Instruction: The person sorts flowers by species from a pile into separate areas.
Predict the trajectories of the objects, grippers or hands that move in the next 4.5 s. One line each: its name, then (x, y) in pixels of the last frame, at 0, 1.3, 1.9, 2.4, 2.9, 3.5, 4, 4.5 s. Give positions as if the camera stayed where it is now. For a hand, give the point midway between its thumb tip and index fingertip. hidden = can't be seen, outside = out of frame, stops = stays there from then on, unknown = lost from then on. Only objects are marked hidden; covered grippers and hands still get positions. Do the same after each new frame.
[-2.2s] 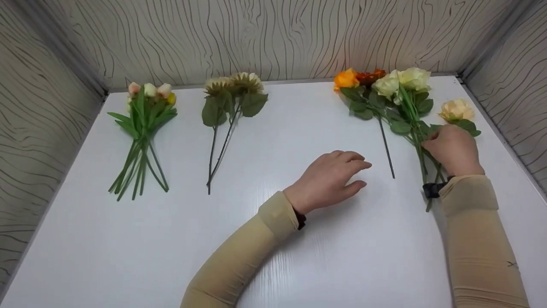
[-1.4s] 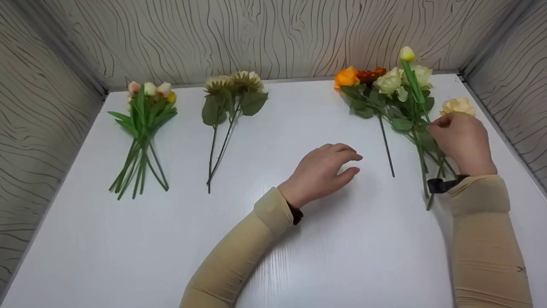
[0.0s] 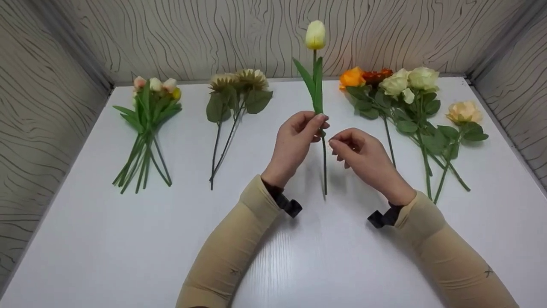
pale yellow tulip: (319, 104) (158, 115) (155, 116) (158, 117) (137, 112) (149, 120) (152, 127) (152, 127)
left hand: (329, 125) (162, 135) (164, 138) (161, 141) (141, 128) (155, 135) (182, 152) (176, 155)

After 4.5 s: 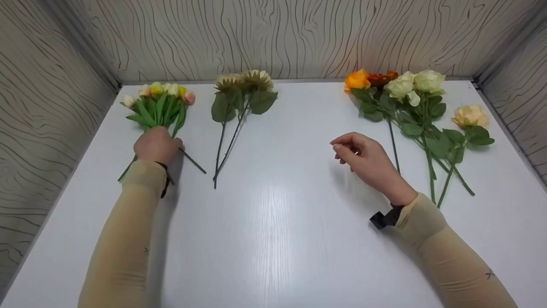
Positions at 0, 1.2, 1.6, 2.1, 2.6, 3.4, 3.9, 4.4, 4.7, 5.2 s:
peach rose: (456, 153) (456, 153) (456, 153) (457, 157) (469, 150) (386, 121) (375, 127) (327, 123) (315, 125) (320, 130)
left hand: (180, 154) (249, 131) (344, 170) (385, 198) (379, 196) (370, 171) (365, 177) (327, 159) (318, 156) (320, 158)
right hand: (339, 153) (378, 145) (454, 143) (463, 167) (473, 163) (387, 137) (378, 142) (383, 138) (389, 135) (419, 123)

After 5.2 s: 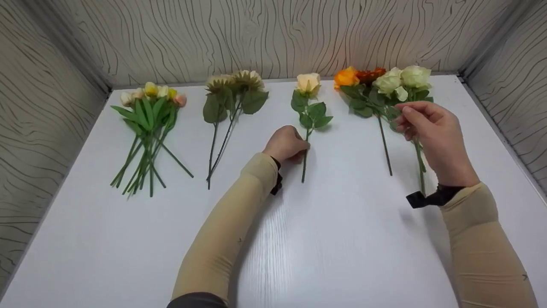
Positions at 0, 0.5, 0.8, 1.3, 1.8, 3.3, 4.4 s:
white rose with a drooping petal: (405, 110) (405, 110) (405, 110) (409, 118) (411, 114) (331, 95) (294, 109)
left hand: (312, 155) (311, 146) (344, 151) (376, 185) (371, 187) (344, 133) (303, 127)
right hand: (406, 117) (437, 121) (439, 148) (438, 157) (443, 152) (344, 150) (365, 131)

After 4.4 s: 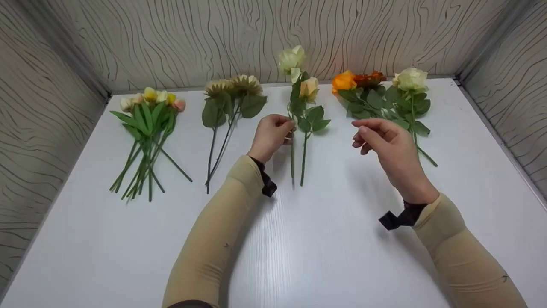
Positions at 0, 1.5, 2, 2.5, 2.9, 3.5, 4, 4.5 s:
white rose with a drooping petal: (292, 113) (296, 128) (299, 129) (291, 118) stops
large white rose: (414, 128) (414, 128) (414, 128) (414, 132) (423, 125) (365, 100) (323, 112) (313, 109)
left hand: (301, 131) (299, 155) (305, 145) (335, 163) (332, 164) (329, 144) (334, 143) (325, 140)
right hand: (363, 134) (430, 109) (429, 144) (424, 162) (433, 159) (371, 143) (334, 162) (337, 157)

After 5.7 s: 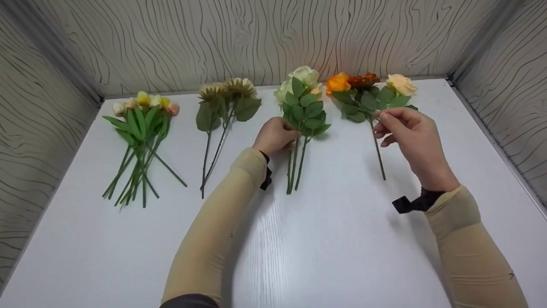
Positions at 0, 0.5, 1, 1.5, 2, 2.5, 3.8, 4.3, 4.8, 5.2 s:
orange rose: (372, 115) (372, 115) (371, 116) (370, 110) (356, 80) (298, 86) (279, 120) (294, 124) (295, 125) (290, 117)
left hand: (304, 143) (318, 143) (353, 184) (353, 183) (343, 160) (321, 129) (285, 141) (298, 150) (299, 149) (305, 136)
right hand: (385, 124) (412, 140) (410, 155) (416, 149) (385, 134) (328, 159) (357, 139) (391, 118) (421, 107) (416, 147)

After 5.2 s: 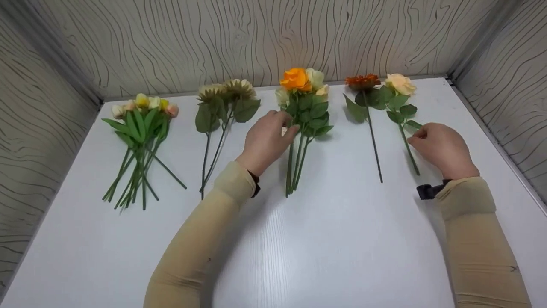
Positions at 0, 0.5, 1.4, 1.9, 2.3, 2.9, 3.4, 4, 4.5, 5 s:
peach rose with a short stem: (401, 123) (394, 123) (386, 95) (298, 94) (295, 99) (301, 110) (303, 120) stops
left hand: (303, 137) (345, 174) (330, 151) (319, 131) (317, 136) (308, 137) (305, 141) (301, 142) (302, 136) (321, 158)
right hand: (416, 147) (425, 167) (410, 139) (339, 160) (329, 169) (342, 151) (362, 135) (377, 131) (381, 138) unknown

